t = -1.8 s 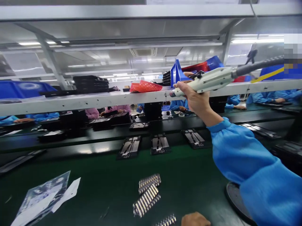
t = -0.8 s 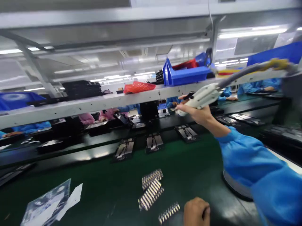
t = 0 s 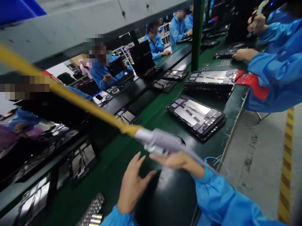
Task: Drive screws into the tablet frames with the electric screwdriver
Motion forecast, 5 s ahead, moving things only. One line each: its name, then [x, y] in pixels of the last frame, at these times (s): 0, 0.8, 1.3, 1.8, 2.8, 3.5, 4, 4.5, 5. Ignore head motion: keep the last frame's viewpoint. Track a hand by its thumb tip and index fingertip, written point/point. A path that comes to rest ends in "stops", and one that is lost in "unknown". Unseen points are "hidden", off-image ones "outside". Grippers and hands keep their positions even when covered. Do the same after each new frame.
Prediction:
white electric screwdriver: [158, 148] [154, 121] [151, 119] [172, 108] [169, 128] [162, 131] [148, 149] [143, 152] [134, 159]
black tablet frame with silver panels: [126, 118] [120, 125] [127, 141] [137, 164] [154, 181] [157, 181] stops
right hand: [151, 157]/[151, 150] [157, 126]/[153, 118] [154, 124]/[151, 117] [162, 121]/[164, 117] [158, 142]/[160, 137] [138, 148]/[142, 138] [129, 163]/[134, 152] [126, 173]/[128, 162] [117, 183]/[119, 172]

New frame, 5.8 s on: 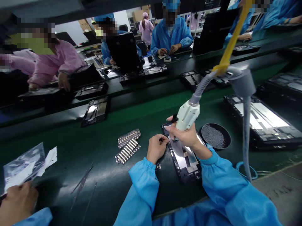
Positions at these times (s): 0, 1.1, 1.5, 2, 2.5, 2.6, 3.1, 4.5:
white electric screwdriver: [187, 117] [169, 126] [178, 122] [239, 112] [230, 115] [230, 115] [245, 113] [172, 117]
black tablet frame with silver panels: [185, 154] [185, 154] [185, 154] [185, 154] [185, 154] [185, 154] [185, 154] [184, 146]
left hand: [167, 140]/[168, 141] [165, 140]/[167, 139] [169, 139]/[165, 140] [176, 140]/[167, 143] [174, 139]/[166, 143] [173, 140]/[166, 143] [172, 140]/[169, 143] [183, 162]/[182, 162]
right hand: [165, 127]/[168, 121] [156, 136]/[158, 133] [166, 130]/[167, 124] [214, 117]/[215, 113] [209, 121]/[211, 117] [209, 121]/[211, 118] [205, 118]/[206, 112] [157, 128]/[159, 124]

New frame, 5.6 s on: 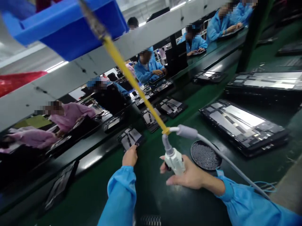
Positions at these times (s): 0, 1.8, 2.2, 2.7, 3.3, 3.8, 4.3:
white electric screwdriver: [175, 161] [217, 130] [209, 132] [205, 141] [185, 149] [173, 154] [163, 155]
black tablet frame with silver panels: [131, 139] [92, 167] stops
black tablet frame with silver panels: [153, 118] [177, 180] [180, 177] [184, 182] stops
narrow strip of small metal parts: [151, 220] [151, 220] [151, 220] [151, 220] [156, 211] [149, 212] [147, 212]
left hand: [134, 152]/[137, 148] [184, 224]/[181, 202] [192, 222]/[194, 206] [162, 222]/[166, 211] [150, 218]/[148, 215] [152, 206]/[153, 207] [162, 176]/[163, 176]
right hand: [167, 185]/[163, 165] [198, 141]/[199, 136] [195, 142]/[196, 137] [182, 151]/[182, 139] [163, 173]/[159, 157] [154, 178]/[151, 162] [147, 176]/[146, 162]

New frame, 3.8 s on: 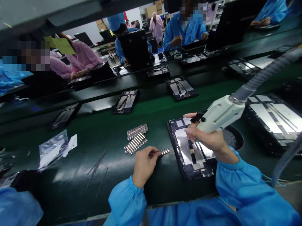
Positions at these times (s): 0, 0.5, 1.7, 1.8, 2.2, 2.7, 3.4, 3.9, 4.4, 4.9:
white electric screwdriver: [219, 115] [204, 113] [181, 117] [181, 119] [194, 111] [264, 116] [242, 119] [256, 119] [189, 114] [185, 110]
narrow strip of small metal parts: [161, 153] [162, 152] [162, 152] [162, 152] [162, 152] [168, 154] [168, 153] [167, 152] [156, 154] [145, 156]
left hand: [161, 152]/[161, 153] [174, 137]/[175, 137] [174, 137]/[173, 135] [173, 136]/[173, 135] [171, 138]/[169, 138] [163, 158]/[155, 157] unknown
right hand: [185, 128]/[185, 116] [176, 126]/[177, 115] [162, 128]/[166, 124] [163, 129]/[166, 124] [172, 123]/[175, 113] [226, 121]/[232, 118] [219, 124]/[219, 120] [222, 123]/[223, 117] [173, 125]/[174, 119] [167, 121]/[169, 116]

